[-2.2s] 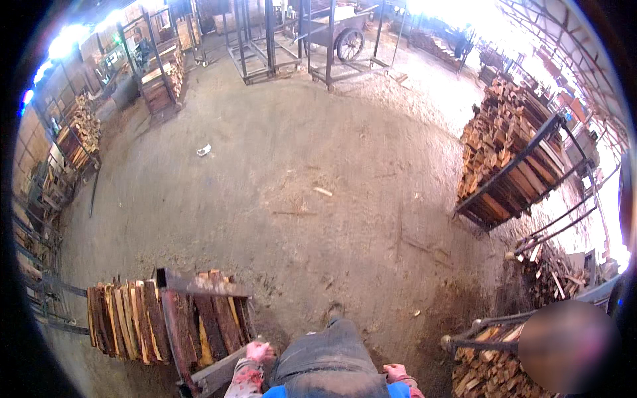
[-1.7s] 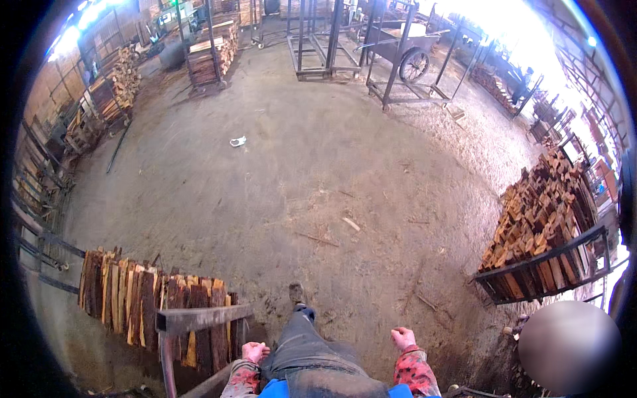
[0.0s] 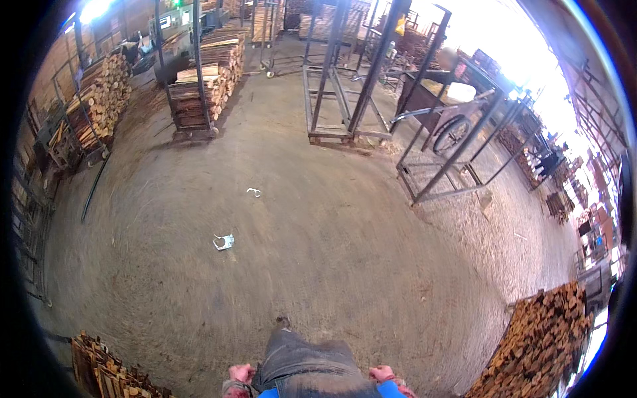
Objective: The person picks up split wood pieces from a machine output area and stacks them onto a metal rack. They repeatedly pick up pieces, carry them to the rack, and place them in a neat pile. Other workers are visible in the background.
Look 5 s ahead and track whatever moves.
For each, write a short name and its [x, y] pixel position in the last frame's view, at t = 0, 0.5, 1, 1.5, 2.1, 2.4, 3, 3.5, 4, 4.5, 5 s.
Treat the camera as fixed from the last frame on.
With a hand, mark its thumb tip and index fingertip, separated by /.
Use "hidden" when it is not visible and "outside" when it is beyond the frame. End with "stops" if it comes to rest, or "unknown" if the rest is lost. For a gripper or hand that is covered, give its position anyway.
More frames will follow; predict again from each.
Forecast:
left hand: [248, 370]/[250, 372] [245, 281]/[245, 285] [258, 273]/[260, 277] [237, 189]/[237, 192] [242, 179]/[243, 182] [244, 158]/[245, 162] [243, 109]/[243, 111] [243, 103]/[243, 106] [248, 92]/[248, 94] [246, 83]/[245, 84] [258, 81]/[258, 84]
right hand: [368, 367]/[369, 370] [363, 321]/[364, 325] [363, 220]/[363, 223] [345, 208]/[347, 214] [329, 159]/[331, 163] [321, 134]/[322, 138] [317, 126]/[319, 131] [308, 108]/[309, 112] [308, 102]/[309, 107] [310, 94]/[311, 99] [309, 73]/[310, 76]

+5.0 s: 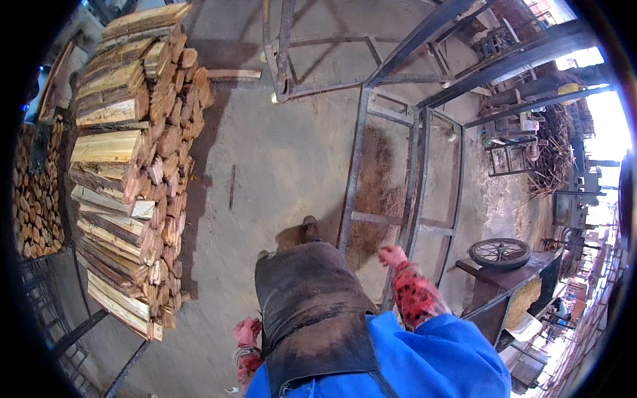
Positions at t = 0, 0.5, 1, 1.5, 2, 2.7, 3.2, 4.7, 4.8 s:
left hand: [248, 318]/[250, 319] [257, 295]/[259, 296] [266, 293]/[269, 293] [360, 261]/[368, 261] [357, 264]/[362, 262] [342, 278]/[354, 275] [343, 285]/[354, 279] [335, 279]/[337, 275] [340, 278]/[341, 273]
right hand: [379, 252]/[379, 254] [390, 248]/[392, 252] [364, 179]/[366, 180] [286, 120]/[288, 118] [282, 179]/[283, 176] [240, 186]/[240, 185] [228, 189]/[227, 187] [207, 197]/[205, 195] [208, 195]/[206, 193]

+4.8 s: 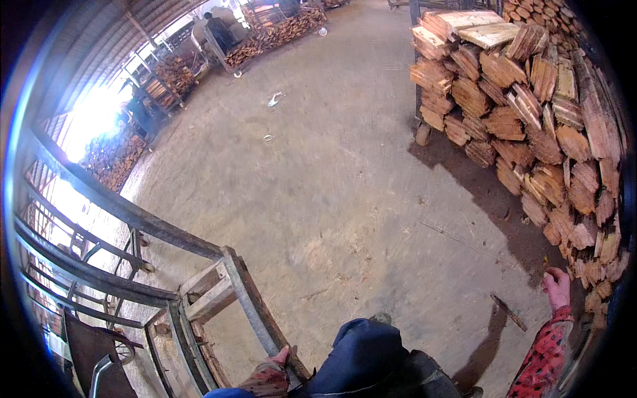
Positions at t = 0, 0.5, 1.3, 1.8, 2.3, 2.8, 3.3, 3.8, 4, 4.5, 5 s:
left hand: [282, 345]/[286, 348] [288, 342]/[291, 346] [296, 336]/[292, 339] [439, 308]/[437, 280] [461, 337]/[468, 314] [457, 336]/[460, 314] [456, 336]/[460, 312] [455, 336]/[459, 312] [455, 335]/[459, 311] [455, 336]/[459, 312] [459, 342]/[464, 319]
right hand: [547, 275]/[546, 272] [553, 301]/[552, 299] [547, 327]/[548, 324] [542, 359]/[542, 359] [537, 362]/[535, 365] [534, 356]/[534, 357] stops

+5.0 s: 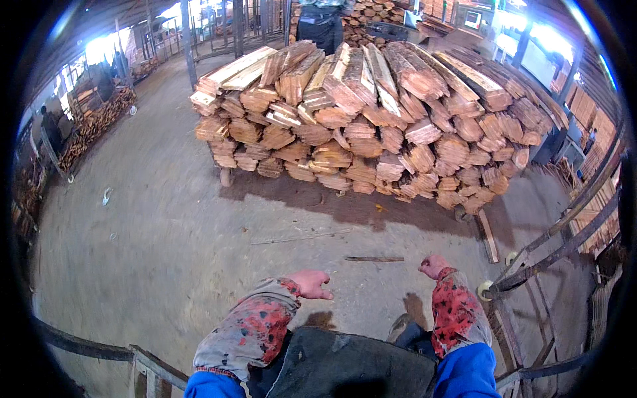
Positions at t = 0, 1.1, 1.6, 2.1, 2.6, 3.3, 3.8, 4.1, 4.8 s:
long bark-covered wood slab: [387, 75] [387, 75] [392, 70] [410, 103] [362, 178] [288, 207] [294, 209] [303, 213] [319, 218]
left hand: [332, 298]/[325, 283] [353, 353]/[358, 334] [352, 353]/[354, 336] [355, 329]/[358, 313] [366, 280]/[371, 270] [324, 238]/[350, 229] [331, 246]/[347, 231] [332, 250]/[340, 244] [344, 256]/[352, 260]
right hand: [420, 269]/[423, 267] [395, 116]/[407, 109] [393, 88]/[404, 93] [475, 166]/[463, 163] [426, 261]/[415, 253] [353, 291]/[340, 290] [343, 304]/[341, 307] [336, 327]/[335, 322] [363, 319]/[364, 313]

